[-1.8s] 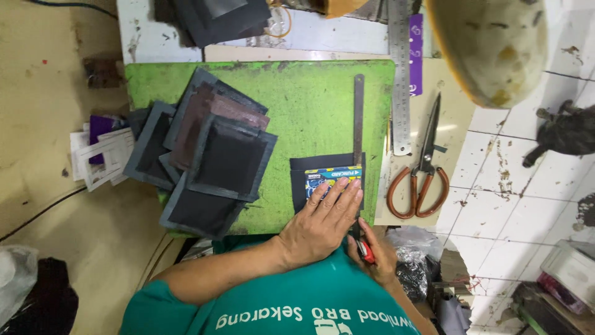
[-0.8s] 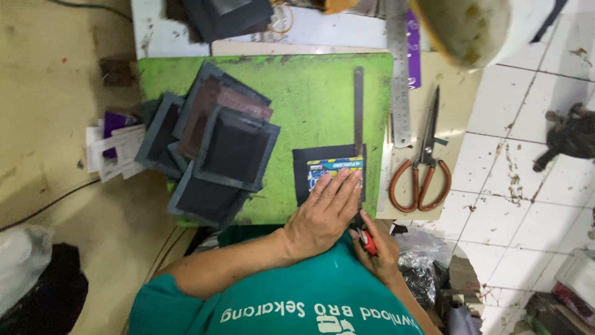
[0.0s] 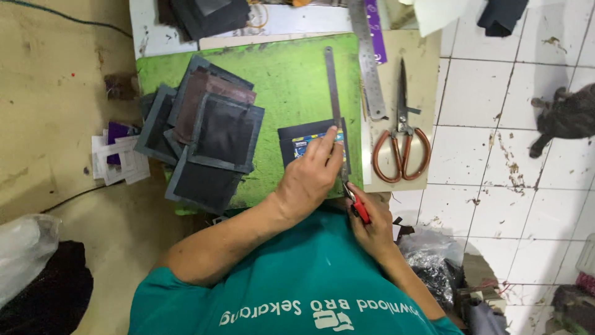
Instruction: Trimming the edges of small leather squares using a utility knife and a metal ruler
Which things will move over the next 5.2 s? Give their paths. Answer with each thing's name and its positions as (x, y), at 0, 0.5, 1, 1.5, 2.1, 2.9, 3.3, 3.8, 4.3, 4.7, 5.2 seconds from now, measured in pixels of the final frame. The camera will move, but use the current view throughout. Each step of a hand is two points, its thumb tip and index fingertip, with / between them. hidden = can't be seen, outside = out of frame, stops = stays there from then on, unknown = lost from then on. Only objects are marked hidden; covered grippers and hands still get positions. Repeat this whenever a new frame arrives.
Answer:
red utility knife: (358, 206) (383, 191) (360, 155) (352, 150) (372, 208) (356, 181) (370, 208) (404, 207) (379, 178) (380, 203) (336, 200)
narrow dark metal ruler: (338, 130) (338, 138) (338, 136) (337, 133) (336, 131) (337, 131) (325, 144) (387, 146) (348, 120) stops
blue patterned card: (317, 149) (318, 149) (331, 145) (327, 149) (334, 152) (332, 151) (324, 175) (367, 178) (334, 157) (332, 149) (336, 140)
black leather square with window: (308, 147) (307, 147) (311, 147) (311, 147) (311, 147) (311, 147) (311, 147) (313, 154) (278, 144) (287, 160) (287, 153)
left hand: (336, 155)/(338, 145) (335, 158)/(338, 139) (340, 167)/(339, 138) (337, 157)/(339, 138) (342, 168)/(340, 136) (337, 154)/(340, 138) (337, 188)/(330, 161) (300, 157)/(284, 143) (260, 134)/(260, 125) (278, 142)/(280, 128) (311, 192)/(312, 175)
right hand: (348, 202)/(350, 183) (371, 201)/(377, 180) (360, 179)/(367, 147) (353, 176)/(354, 146) (375, 244)/(383, 212) (356, 217)/(360, 190) (341, 223)/(368, 192) (384, 210)/(413, 196) (364, 187)/(385, 164) (370, 212)/(385, 189) (340, 224)/(339, 198)

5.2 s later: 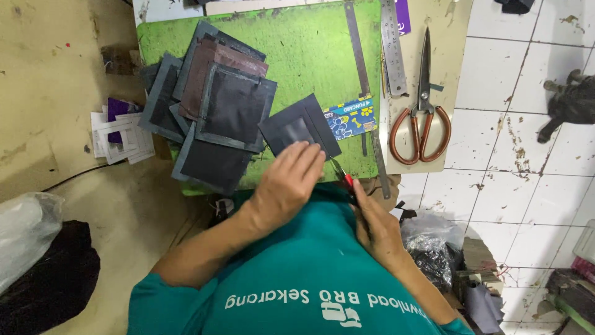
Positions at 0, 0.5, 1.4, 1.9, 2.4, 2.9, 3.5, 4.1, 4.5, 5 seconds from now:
red utility knife: (350, 182) (349, 180) (347, 182) (403, 207) (351, 186) (348, 179) (348, 180) (352, 185) (351, 183) (388, 194)
blue patterned card: (351, 118) (351, 118) (351, 118) (351, 118) (351, 118) (351, 118) (351, 118) (351, 118) (351, 118) (342, 133)
black leather square with window: (298, 132) (299, 132) (297, 129) (323, 139) (333, 119) (335, 118) (335, 117) (336, 117) (339, 121) outside
left hand: (324, 173)/(325, 156) (322, 176)/(325, 158) (321, 150)/(338, 145) (328, 136)/(336, 123) (313, 125)/(296, 96) (328, 138)/(296, 104) (329, 139)/(297, 105) (330, 137)/(298, 103) (330, 142)/(306, 115) outside
right hand: (353, 206)/(353, 179) (352, 204)/(348, 179) (367, 222)/(355, 184) (386, 217)/(411, 192) (352, 209)/(353, 187) (357, 204)/(352, 182) (360, 210)/(351, 185) (370, 213)/(352, 184) (371, 225)/(357, 190) (374, 206)/(381, 187)

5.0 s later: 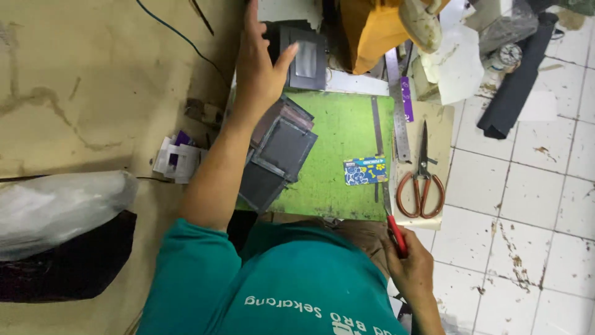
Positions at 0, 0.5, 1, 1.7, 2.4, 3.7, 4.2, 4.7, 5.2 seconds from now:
red utility knife: (396, 231) (395, 230) (431, 256) (467, 260) (414, 243) (396, 235) (397, 238) (429, 245) (407, 231)
narrow dark metal ruler: (380, 158) (378, 161) (400, 176) (392, 171) (384, 165) (371, 164) (371, 163) (394, 181) (384, 165)
blue patterned card: (365, 170) (364, 176) (397, 192) (389, 186) (379, 179) hidden hidden (383, 181) (369, 178)
left hand: (294, 46)/(253, 4) (288, 143)/(269, 118) (298, 136)/(284, 115) (359, 230)/(357, 232) (331, 157)/(330, 135) (429, 157)/(429, 168) (430, 159)/(433, 164) (355, 237)/(357, 235) (306, 176)/(299, 191)
right hand: (383, 240)/(390, 225) (383, 234)/(393, 226) (403, 251)/(412, 231) (430, 250)/(441, 233) (386, 237)/(395, 229) (381, 241)/(395, 216) (381, 244)/(393, 219) (401, 240)/(407, 248) (385, 238)/(390, 239)

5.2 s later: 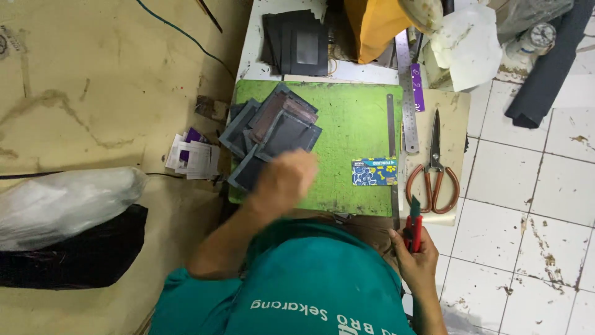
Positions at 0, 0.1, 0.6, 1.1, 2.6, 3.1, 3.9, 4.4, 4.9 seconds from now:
red utility knife: (415, 227) (410, 227) (405, 229) (428, 241) (387, 235) (383, 228) (381, 231) stops
narrow dark metal ruler: (393, 158) (392, 158) (391, 160) (421, 168) (386, 157) (383, 150) (384, 153) stops
blue patterned card: (374, 171) (374, 172) (373, 174) (397, 179) (367, 165) (362, 162) stops
black leather square with grey-edged back: (291, 138) (291, 138) (291, 142) (290, 141) (359, 157) (355, 157) stops
left hand: (309, 170)/(302, 186) (293, 144)/(282, 127) (287, 137)/(268, 121) (295, 143)/(266, 122) (378, 195)/(383, 179) (371, 188)/(385, 167) (370, 191)/(383, 167) (372, 191)/(384, 168) (376, 189)/(383, 167)
right hand: (392, 233)/(396, 235) (388, 233)/(396, 225) (386, 232)/(399, 218) (405, 237)/(423, 220) (375, 226)/(389, 210) (371, 223)/(386, 207) (371, 228)/(384, 211) stops

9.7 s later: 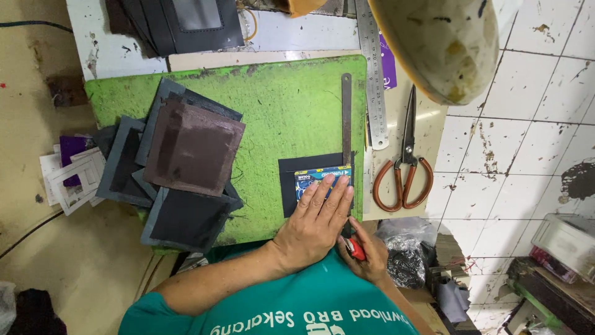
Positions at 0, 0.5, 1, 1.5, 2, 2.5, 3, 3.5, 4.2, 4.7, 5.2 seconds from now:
red utility knife: (354, 248) (355, 247) (357, 244) (356, 245) (354, 247) (352, 247) (351, 247) (357, 248) (362, 248) (388, 237) (371, 203)
narrow dark metal ruler: (347, 154) (347, 155) (351, 153) (350, 153) (349, 153) (347, 154) (345, 154) (347, 161) (350, 171) (348, 172) (350, 182)
left hand: (338, 220)/(352, 189) (338, 219)/(352, 191) (339, 221)/(352, 190) (338, 222)/(352, 191) (341, 221)/(352, 190) (345, 218)/(353, 190) (344, 219)/(353, 190) (350, 210)/(355, 195) (348, 213)/(353, 185) (345, 206)/(348, 177) (346, 199)/(353, 184)
right hand: (338, 243)/(353, 221) (339, 241)/(353, 220) (342, 239)/(356, 220) (342, 240)/(356, 220) (340, 241)/(355, 220) (339, 244)/(353, 220) (338, 245)/(353, 221) (344, 242)/(351, 225) (346, 245)/(353, 230) (377, 254)/(397, 229) (368, 226)/(378, 196)

